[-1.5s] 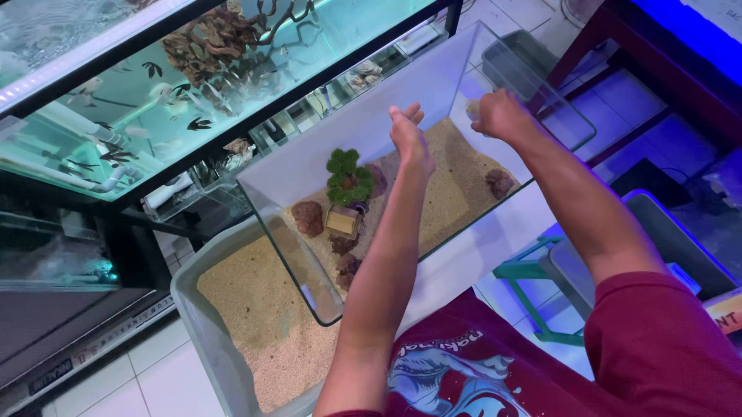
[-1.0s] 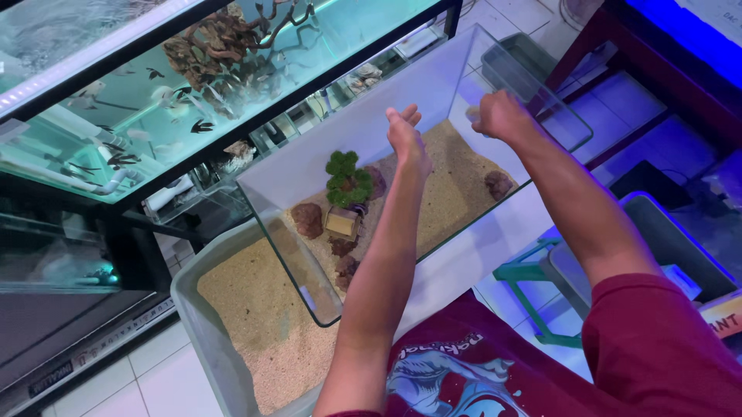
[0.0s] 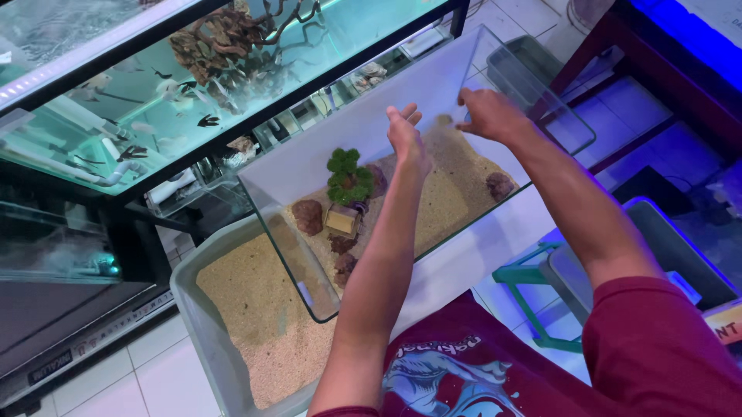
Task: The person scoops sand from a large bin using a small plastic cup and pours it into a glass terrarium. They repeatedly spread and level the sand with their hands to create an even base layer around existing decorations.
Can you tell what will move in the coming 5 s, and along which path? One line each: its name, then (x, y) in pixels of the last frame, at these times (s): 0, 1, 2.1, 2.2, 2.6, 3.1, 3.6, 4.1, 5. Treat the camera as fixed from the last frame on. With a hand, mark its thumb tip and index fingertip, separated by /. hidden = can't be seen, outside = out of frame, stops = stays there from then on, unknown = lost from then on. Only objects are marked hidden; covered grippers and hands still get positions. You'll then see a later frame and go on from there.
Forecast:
clear plastic scoop with blue cap: (452, 120) (438, 112) (380, 209) (376, 207) (368, 209) stops
left hand: (389, 107)/(414, 105) (436, 110)/(426, 101) (388, 210)/(371, 199) (383, 208)/(367, 195) (373, 209)/(357, 198) stops
right hand: (456, 126)/(463, 105) (446, 120)/(439, 103) (412, 161)/(385, 154) (410, 167)/(384, 159) (419, 185)/(388, 167) (421, 188)/(391, 173) (420, 184)/(390, 171) (422, 192)/(390, 185) (422, 196)/(391, 192)

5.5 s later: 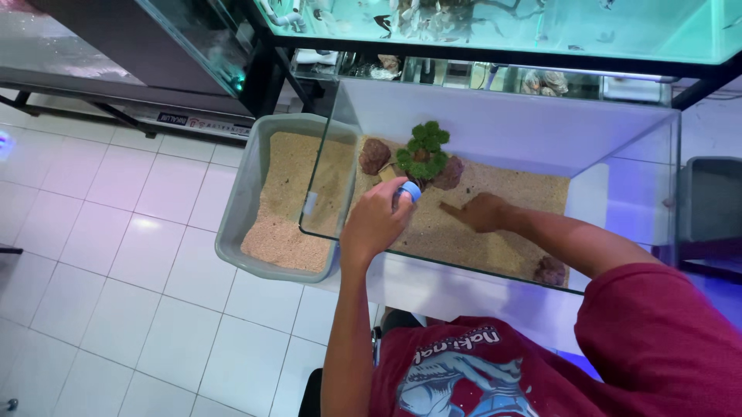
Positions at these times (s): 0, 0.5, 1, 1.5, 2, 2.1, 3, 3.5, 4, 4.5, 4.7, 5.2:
right hand: (472, 222)/(442, 208) (471, 220)/(442, 204) (481, 215)/(450, 201) (483, 208)/(455, 193) (466, 212)/(439, 196) (466, 217)/(438, 201) (461, 214)/(431, 198) (471, 213)/(442, 197) (465, 218)/(438, 205) (460, 216)/(432, 201) (458, 224)/(430, 214) (477, 219)/(447, 210)

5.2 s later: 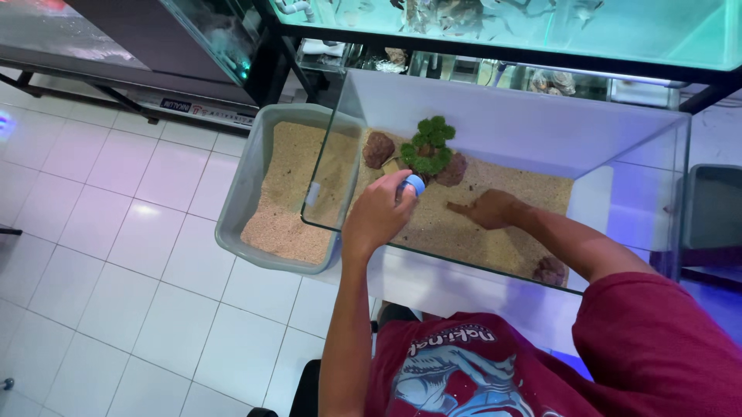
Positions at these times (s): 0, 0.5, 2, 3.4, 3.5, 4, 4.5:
clear plastic scoop with blue cap: (409, 186) (410, 190) (264, 215) (281, 231) (275, 228) (225, 195) (281, 168)
left hand: (411, 188)/(412, 173) (413, 191)/(414, 177) (269, 229)/(257, 188) (211, 220)/(229, 208) (208, 216)/(231, 205) (192, 174)/(219, 163) (263, 132)/(283, 125)
right hand: (479, 217)/(449, 206) (474, 226)/(451, 220) (270, 229)/(270, 206) (297, 229)/(290, 228) (290, 226)/(283, 224) (246, 189)/(235, 190) (306, 167)/(300, 160)

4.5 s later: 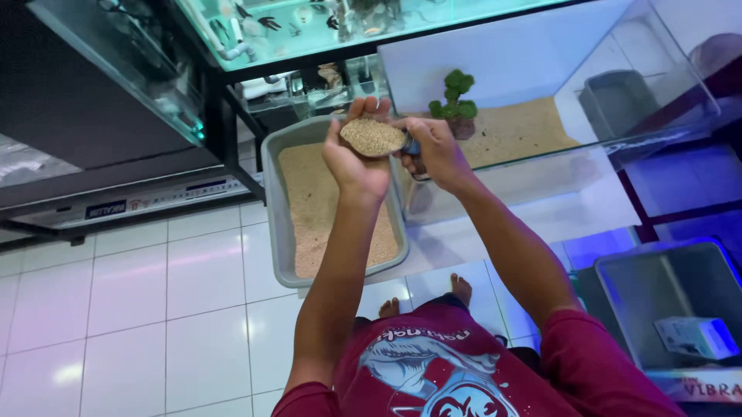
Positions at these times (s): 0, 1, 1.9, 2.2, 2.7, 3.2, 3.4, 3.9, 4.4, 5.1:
clear plastic scoop with blue cap: (377, 138) (566, 94) (484, 154) (500, 151) (505, 144) (505, 153) (513, 147) (517, 143) (530, 141) (540, 139)
left hand: (335, 118)/(360, 99) (510, 47)/(537, 56) (512, 23)/(534, 37) (517, 28)/(537, 43) (523, 27)/(542, 43) (527, 25)/(547, 41) (529, 26)/(548, 43) (529, 26)/(548, 43) (530, 28)/(548, 45) (532, 30)/(550, 49)
right hand: (410, 120)/(391, 123) (580, 90)/(586, 101) (498, 144)/(499, 146) (507, 139)/(503, 141) (523, 129)/(520, 134) (523, 136)/(509, 141) (526, 132)/(519, 136) (531, 128)/(522, 132) (543, 127)/(532, 132) (548, 124)/(543, 130)

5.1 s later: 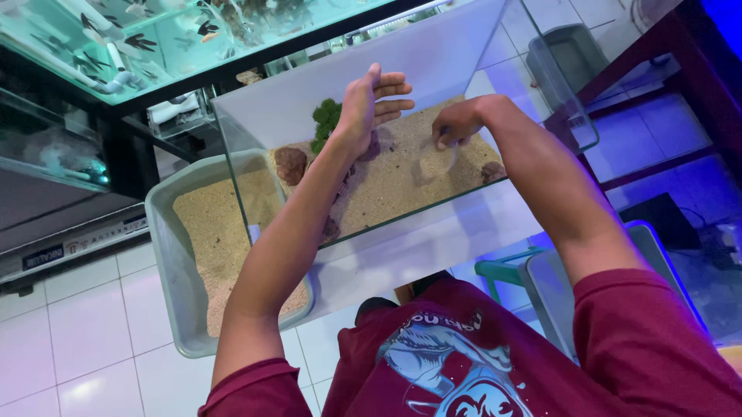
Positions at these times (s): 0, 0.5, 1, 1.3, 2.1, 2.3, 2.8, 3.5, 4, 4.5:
clear plastic scoop with blue cap: (436, 161) (439, 156) (444, 152) (447, 146) (446, 122) (451, 129) (455, 118) (406, 109) (369, 153) (266, 210)
left hand: (375, 65)/(406, 80) (379, 67)/(408, 82) (381, 69)/(410, 85) (382, 70)/(411, 86) (383, 73)/(408, 87) (383, 73)/(409, 87) (386, 72)/(412, 90) (401, 68)/(412, 91) (359, 102)/(374, 109) (236, 164)/(262, 160)
right hand: (441, 145)/(439, 149) (449, 143)/(446, 146) (454, 138)/(451, 143) (462, 128)/(463, 135) (454, 109)/(473, 114) (457, 117)/(475, 118) (462, 117)/(464, 98) (409, 84)/(410, 86) (383, 141)/(375, 133) (268, 228)/(265, 197)

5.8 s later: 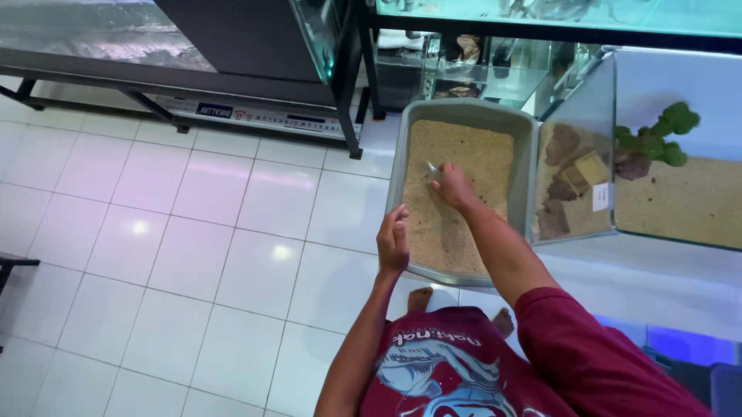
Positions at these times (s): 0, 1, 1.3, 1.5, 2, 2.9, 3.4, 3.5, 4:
clear plastic scoop with blue cap: (430, 175) (440, 231) (456, 207) (474, 180) (611, 132) outside (739, 207) (719, 208) (666, 221)
left hand: (397, 220)/(405, 205) (393, 213)/(412, 202) (400, 178)/(440, 170) (418, 144)/(464, 138) (564, 92)/(613, 91) outside outside outside outside
right hand: (431, 184)/(440, 171) (458, 233)/(450, 234) (477, 208)/(467, 211) (500, 181)/(483, 182) (656, 133)/(620, 127) outside outside outside (701, 219)/(703, 224)

